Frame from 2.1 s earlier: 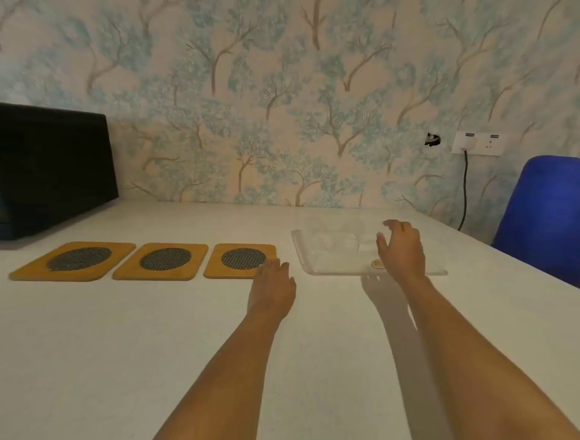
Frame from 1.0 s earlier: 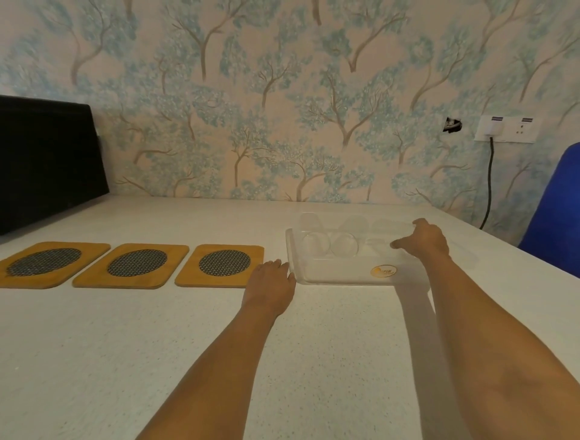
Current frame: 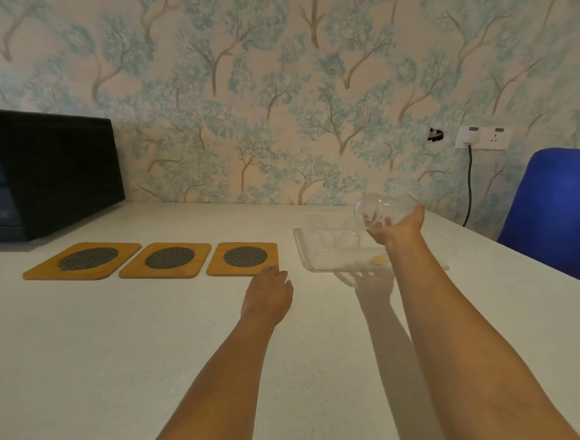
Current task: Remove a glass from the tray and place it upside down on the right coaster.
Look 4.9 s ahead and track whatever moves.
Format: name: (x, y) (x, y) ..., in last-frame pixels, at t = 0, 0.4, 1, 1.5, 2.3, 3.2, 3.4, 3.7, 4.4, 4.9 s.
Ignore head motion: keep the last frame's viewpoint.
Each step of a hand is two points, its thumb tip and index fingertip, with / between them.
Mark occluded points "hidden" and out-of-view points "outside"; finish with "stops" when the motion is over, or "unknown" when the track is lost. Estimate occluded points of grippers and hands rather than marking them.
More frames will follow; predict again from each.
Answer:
clear drinking glass: (382, 212) (329, 216) (276, 231) (254, 213) (259, 227) (248, 227) (245, 229) (245, 232) stops
left hand: (287, 276)/(284, 267) (264, 287)/(261, 273) (245, 293)/(242, 274) (245, 289)/(237, 267) (247, 288)/(235, 263) (246, 288)/(236, 268) (246, 288)/(236, 269) stops
right hand: (417, 195)/(383, 210) (335, 186)/(324, 209) (251, 222)/(277, 217) (247, 206)/(280, 181) (239, 206)/(272, 194) (230, 213)/(261, 202) (227, 216)/(258, 205) (225, 220)/(256, 207) (231, 238)/(260, 216) (245, 241)/(270, 217)

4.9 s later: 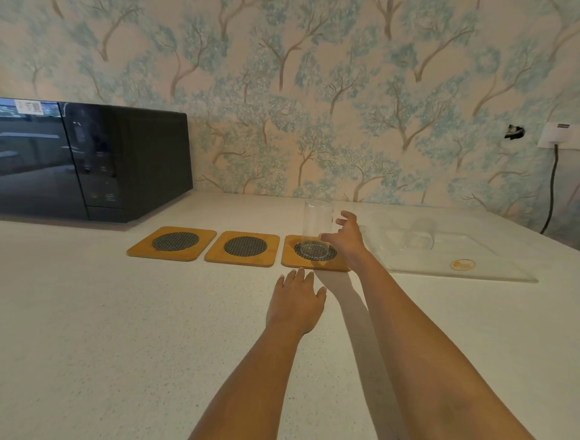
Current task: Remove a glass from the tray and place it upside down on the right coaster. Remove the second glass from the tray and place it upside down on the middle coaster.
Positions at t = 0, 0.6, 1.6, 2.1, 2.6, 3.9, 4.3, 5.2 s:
clear drinking glass: (421, 234) hidden (420, 233) (417, 237) (439, 227) (368, 223) (319, 231) (266, 206)
left hand: (324, 285)/(311, 267) (331, 286)/(325, 270) (390, 268)/(378, 255) (391, 269)/(378, 255) (391, 269)/(378, 256) (342, 306)/(337, 284) (298, 302)/(294, 281) (276, 291)/(270, 275)
right hand: (317, 236)/(341, 214) (403, 235)/(408, 228) (411, 216)/(430, 230) (406, 226)/(432, 229) (427, 213)/(455, 211) (373, 196)/(381, 218) (312, 207)/(322, 219) (257, 197)/(290, 162)

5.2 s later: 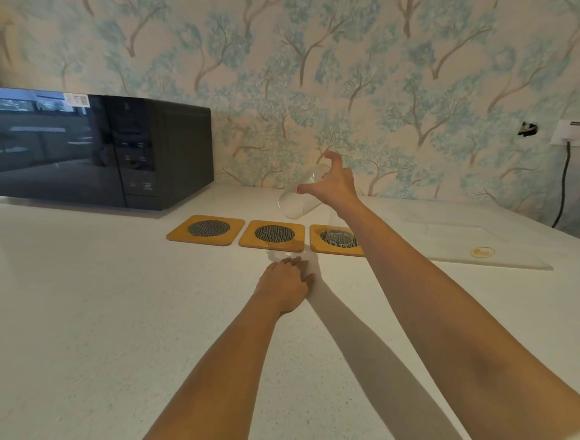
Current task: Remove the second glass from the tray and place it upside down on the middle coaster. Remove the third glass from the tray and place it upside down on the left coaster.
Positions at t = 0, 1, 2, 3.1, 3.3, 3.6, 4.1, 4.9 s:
clear drinking glass: (304, 193) (279, 213) stops
left hand: (312, 271)/(304, 258) (308, 269)/(302, 255) (309, 267)/(305, 253) (314, 270)/(308, 260) (322, 269)/(317, 262) (391, 275)/(381, 264) (424, 262)/(410, 252) (423, 258)/(407, 246)
right hand: (296, 184)/(325, 152) (263, 202)/(290, 184) (264, 219)/(289, 197) (311, 219)/(317, 212) (348, 218)/(350, 216) (414, 216)/(416, 215) (441, 212)/(446, 213) (398, 214)/(408, 221)

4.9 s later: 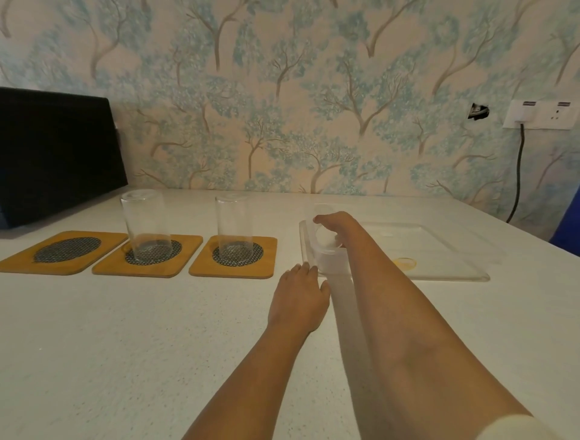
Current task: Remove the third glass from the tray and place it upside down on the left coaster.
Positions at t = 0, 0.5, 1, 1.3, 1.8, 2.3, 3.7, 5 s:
clear drinking glass: (325, 229) (339, 212) (361, 212) (331, 235) (267, 236) (238, 227) (97, 218) (53, 214)
left hand: (326, 277)/(315, 260) (325, 278)/(314, 262) (315, 286)/(310, 284) (301, 298)/(298, 272) (238, 291)/(227, 248) (223, 310)/(220, 278) (122, 221)/(77, 197) (72, 210)/(31, 195)
right hand: (312, 218)/(330, 226) (338, 187)/(374, 183) (388, 179)/(378, 204) (321, 207)/(337, 214) (251, 204)/(274, 224) (219, 220)/(258, 210) (168, 279)/(189, 264) (159, 287)/(184, 268)

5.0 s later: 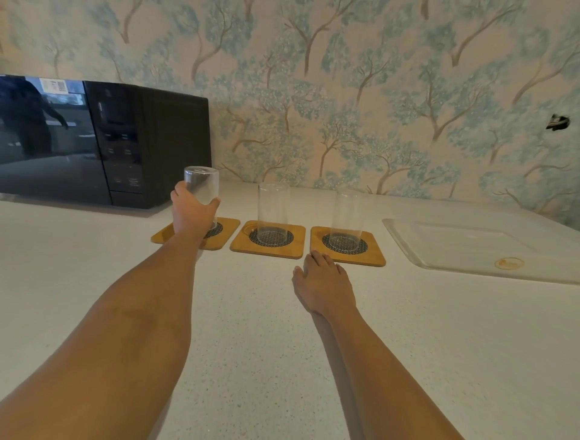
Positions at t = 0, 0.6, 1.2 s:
left hand: (218, 196)/(185, 181) (216, 202)/(182, 189) (215, 213)/(181, 194)

